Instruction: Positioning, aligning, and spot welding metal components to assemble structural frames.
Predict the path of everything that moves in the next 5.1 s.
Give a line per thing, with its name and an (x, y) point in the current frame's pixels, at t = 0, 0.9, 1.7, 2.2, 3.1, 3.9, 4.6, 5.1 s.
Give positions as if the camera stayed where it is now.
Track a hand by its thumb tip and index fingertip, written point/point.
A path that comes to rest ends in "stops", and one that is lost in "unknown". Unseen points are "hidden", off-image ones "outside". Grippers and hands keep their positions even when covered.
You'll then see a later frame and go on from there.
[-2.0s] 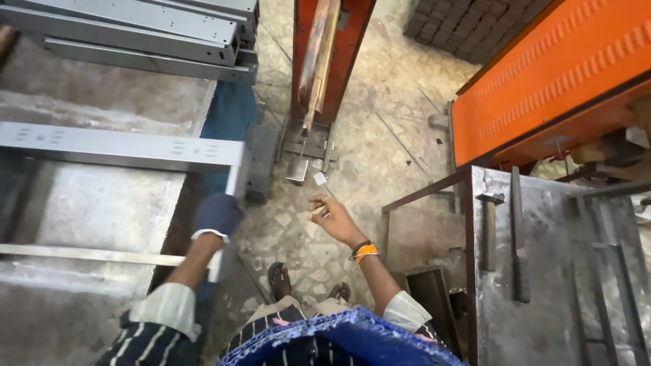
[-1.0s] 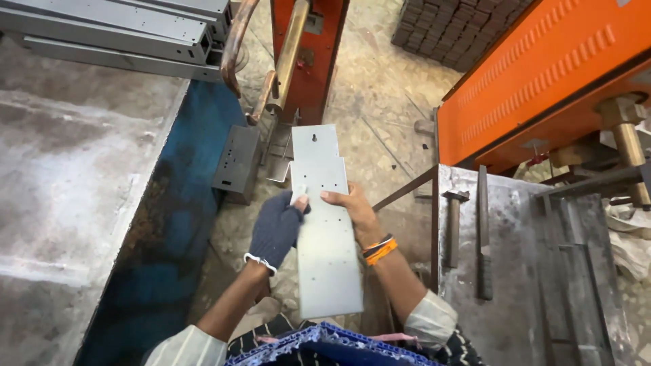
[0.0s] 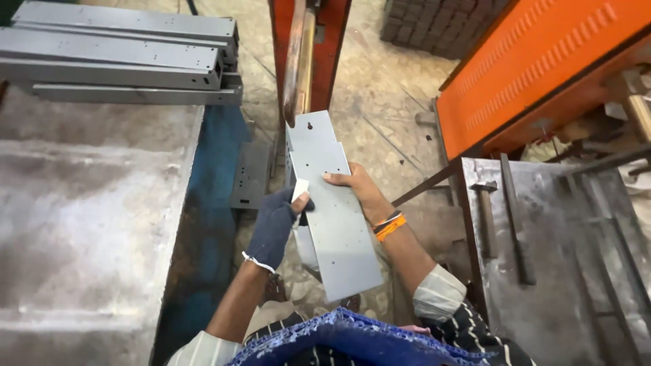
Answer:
grey sheet-metal frame: (332, 208) (313, 188) (328, 181) (327, 183) (329, 186) (325, 180) stops
small flat metal strip: (300, 190) (243, 147) hidden hidden hidden (270, 124) (269, 120) (278, 114)
left hand: (306, 194)/(309, 208) (254, 157)/(249, 135) (299, 151)/(287, 114) (299, 152)/(285, 115) (298, 150)/(287, 117) (271, 126)/(273, 121) (273, 122)/(276, 113) (285, 111)/(289, 100)
right hand: (326, 177)/(319, 171) (303, 175)/(318, 122) (298, 165)/(317, 116) (302, 167)/(317, 115) (299, 158)/(323, 114) (306, 166)/(320, 114) stops

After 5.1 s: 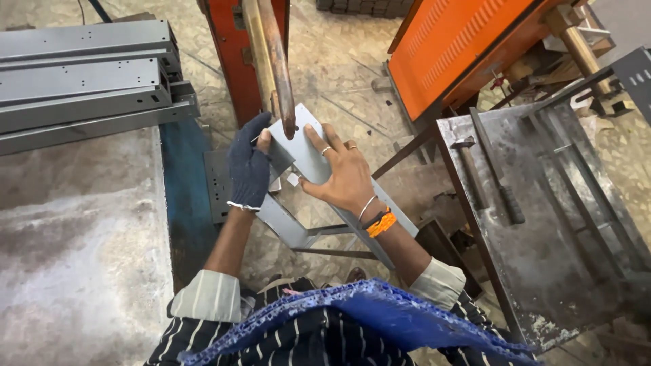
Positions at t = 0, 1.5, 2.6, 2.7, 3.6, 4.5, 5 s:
grey sheet-metal frame: (328, 191) (332, 188) (339, 196) (337, 197) (341, 196) (344, 199) (346, 195)
left hand: (265, 131)/(266, 116) (271, 132)/(276, 118) (272, 133)/(278, 125) (271, 132)/(278, 124) (280, 147)/(278, 123) (300, 159)/(281, 126) (296, 155)/(279, 128)

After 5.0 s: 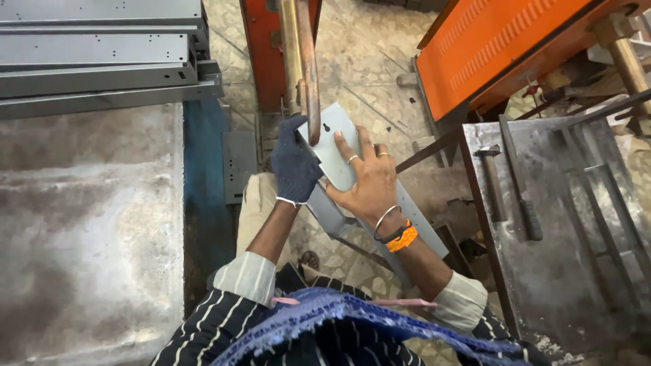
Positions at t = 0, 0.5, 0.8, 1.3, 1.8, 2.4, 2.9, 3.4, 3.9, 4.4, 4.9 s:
grey sheet-metal frame: (364, 195) (366, 190) (357, 186) (370, 173) (388, 161) (388, 165) (382, 180) (374, 181) (414, 214) (414, 212) (437, 194)
left hand: (316, 149)/(302, 120) (310, 142)/(303, 117) (310, 138)/(293, 108) (325, 162)/(301, 119) (339, 164)/(299, 132) (335, 162)/(301, 126) (336, 170)/(309, 127) (337, 163)/(318, 120) (370, 194)/(348, 149) (332, 180)/(341, 163) (323, 168)/(328, 169)
right hand: (329, 185)/(335, 134) (329, 183)/(335, 130) (321, 174)/(327, 121) (336, 179)/(329, 127) (355, 174)/(334, 127) (354, 175)/(336, 127) (349, 180)/(345, 131) (350, 183)/(376, 125) (375, 209)/(402, 152) (378, 208)/(401, 149) (452, 214)/(493, 135)

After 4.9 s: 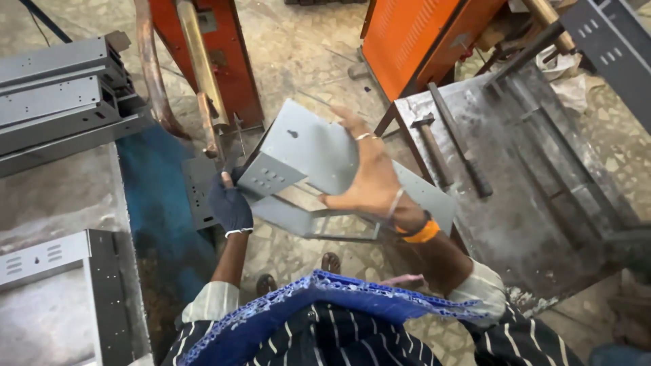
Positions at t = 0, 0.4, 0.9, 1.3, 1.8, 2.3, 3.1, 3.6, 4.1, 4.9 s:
grey sheet-metal frame: (331, 178) (313, 186) (228, 218) (186, 216) (217, 214) (214, 238) (167, 248) (173, 204) (173, 202) (162, 211)
small flat metal strip: (223, 166) (223, 165) (216, 167) (126, 169) outside (119, 184) (144, 162) (140, 118) (136, 127) (180, 190)
left hand: (226, 174)/(237, 174) (212, 179)/(223, 190) (204, 186)/(210, 188) (254, 197)/(250, 170) (64, 200)/(56, 186) (87, 194)/(106, 207) (121, 176)/(144, 188) (119, 129)/(137, 134) (118, 140)/(133, 152) (154, 191)/(168, 185)
right hand: (322, 196)/(336, 109) (369, 194)/(377, 101) (344, 165)/(355, 120) (264, 225)/(271, 217) (272, 220)/(288, 205) (294, 223)/(317, 209) (211, 233)/(227, 154) (196, 178)/(200, 112) (191, 185)/(200, 111) (188, 196)/(186, 192)

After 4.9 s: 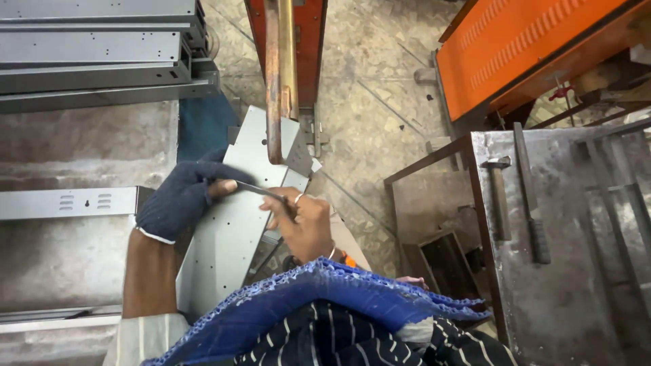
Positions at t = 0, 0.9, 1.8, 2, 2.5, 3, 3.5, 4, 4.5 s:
small flat metal strip: (259, 190) (314, 132) (299, 120) (296, 121) (296, 120) (302, 129) (299, 131) (300, 133) (306, 137)
left hand: (237, 187)/(248, 181) (249, 153)/(244, 128) (252, 152)/(242, 129) (252, 146)/(245, 129) (246, 138)/(243, 130) (248, 144)/(242, 137) (247, 149)/(244, 140) (251, 151)/(245, 141) (252, 151)/(245, 139)
right hand: (268, 199)/(265, 193) (319, 135)/(315, 126) (307, 122)/(291, 118) (305, 126)/(289, 116) (296, 129)/(286, 114) (298, 134)/(288, 120) (294, 137)/(287, 125) (301, 134)/(293, 129) (276, 168)/(296, 127)

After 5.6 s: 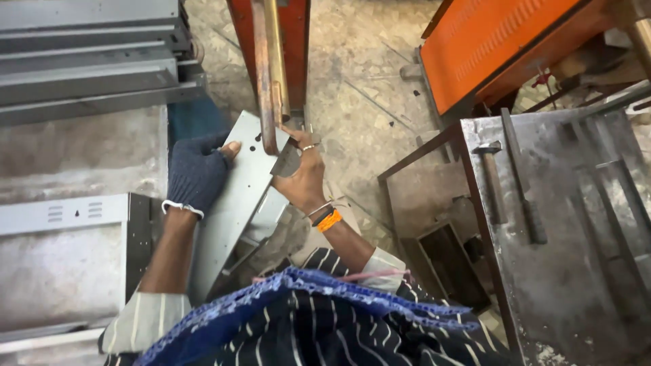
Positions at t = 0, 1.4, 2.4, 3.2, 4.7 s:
grey sheet-metal frame: (232, 203) (175, 201) (193, 224) (172, 185) (206, 233)
small flat metal strip: (292, 140) (283, 161) (284, 155) (279, 140) (297, 166)
left hand: (235, 144)/(234, 135) (234, 131)/(224, 128) (226, 146)/(219, 155) (237, 119)/(221, 120) (222, 143)/(215, 163)
right hand: (262, 164)/(282, 127) (276, 207)/(284, 147) (283, 185)/(280, 145) (264, 188)/(281, 133) (302, 172)/(296, 159)

